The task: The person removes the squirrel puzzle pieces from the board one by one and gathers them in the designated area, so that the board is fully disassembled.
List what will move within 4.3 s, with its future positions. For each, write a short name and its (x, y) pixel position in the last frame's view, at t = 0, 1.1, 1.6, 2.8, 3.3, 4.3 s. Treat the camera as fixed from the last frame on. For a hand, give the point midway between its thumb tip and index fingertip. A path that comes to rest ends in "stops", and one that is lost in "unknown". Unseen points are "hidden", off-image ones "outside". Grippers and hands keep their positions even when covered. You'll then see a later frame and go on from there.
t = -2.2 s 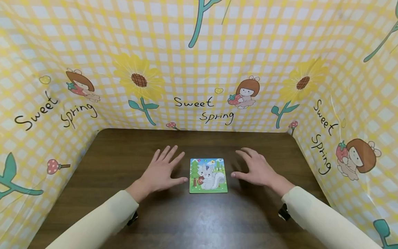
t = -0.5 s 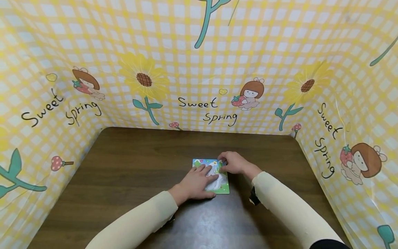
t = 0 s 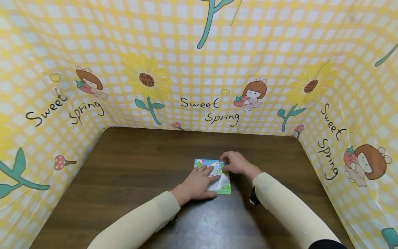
green and blue corner puzzle piece: (223, 164) (222, 165) (243, 166) (269, 166) stops
left hand: (212, 184) (212, 183) (198, 185) (193, 186) unknown
right hand: (214, 164) (216, 162) (237, 162) (263, 163) (263, 164) (211, 163)

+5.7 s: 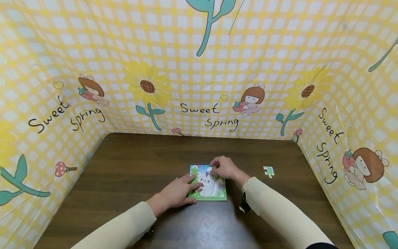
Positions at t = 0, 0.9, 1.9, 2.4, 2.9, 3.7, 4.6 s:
blue sky puzzle piece: (208, 169) (208, 168) (214, 164) (243, 165) (250, 169) stops
right hand: (203, 169) (205, 169) (212, 162) (239, 162) (247, 167) (246, 167) (200, 167)

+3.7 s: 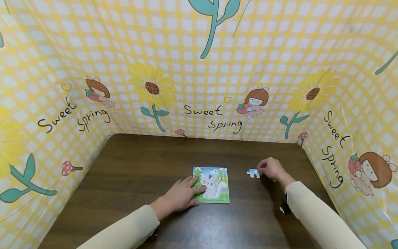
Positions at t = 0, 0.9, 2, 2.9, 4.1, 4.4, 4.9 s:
treetop corner puzzle piece: (198, 172) (198, 172) (198, 172) (198, 171) (237, 170) stops
right hand: (250, 169) (203, 169) (196, 169) (196, 167) (232, 165) stops

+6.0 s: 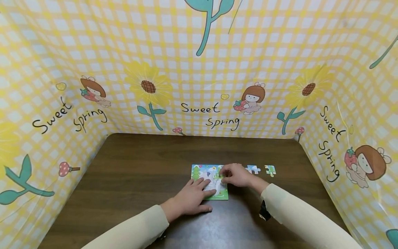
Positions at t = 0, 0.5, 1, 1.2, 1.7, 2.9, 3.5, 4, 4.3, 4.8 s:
squirrel tail edge puzzle piece: (220, 181) (220, 180) (219, 180) (218, 180) (217, 180) (248, 182) (270, 187) (274, 186) stops
right hand: (213, 176) (211, 178) (211, 179) (212, 179) (210, 178) (241, 178) (262, 182) (267, 181) stops

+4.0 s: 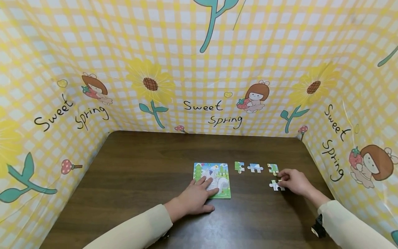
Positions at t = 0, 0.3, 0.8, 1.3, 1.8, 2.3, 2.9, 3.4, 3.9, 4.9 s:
squirrel face puzzle piece: (211, 176) (211, 176) (211, 176) (211, 176) (211, 176) (211, 176) (211, 179) (210, 177) (211, 178) (236, 178)
left hand: (211, 197) (211, 197) (211, 197) (210, 196) (203, 196) stops
right hand: (270, 180) (270, 181) (269, 181) (267, 179) (238, 171) (211, 174) (205, 175) (205, 174) (204, 173) (230, 169)

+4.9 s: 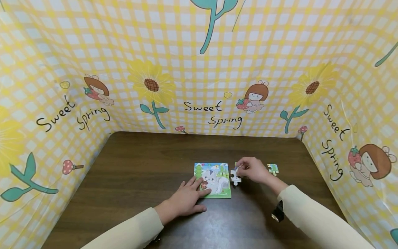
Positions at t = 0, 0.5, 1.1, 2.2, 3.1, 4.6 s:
squirrel face puzzle piece: (236, 177) (259, 183) stops
right hand: (230, 169) (251, 176) (250, 178) (235, 171) (197, 176) (197, 175)

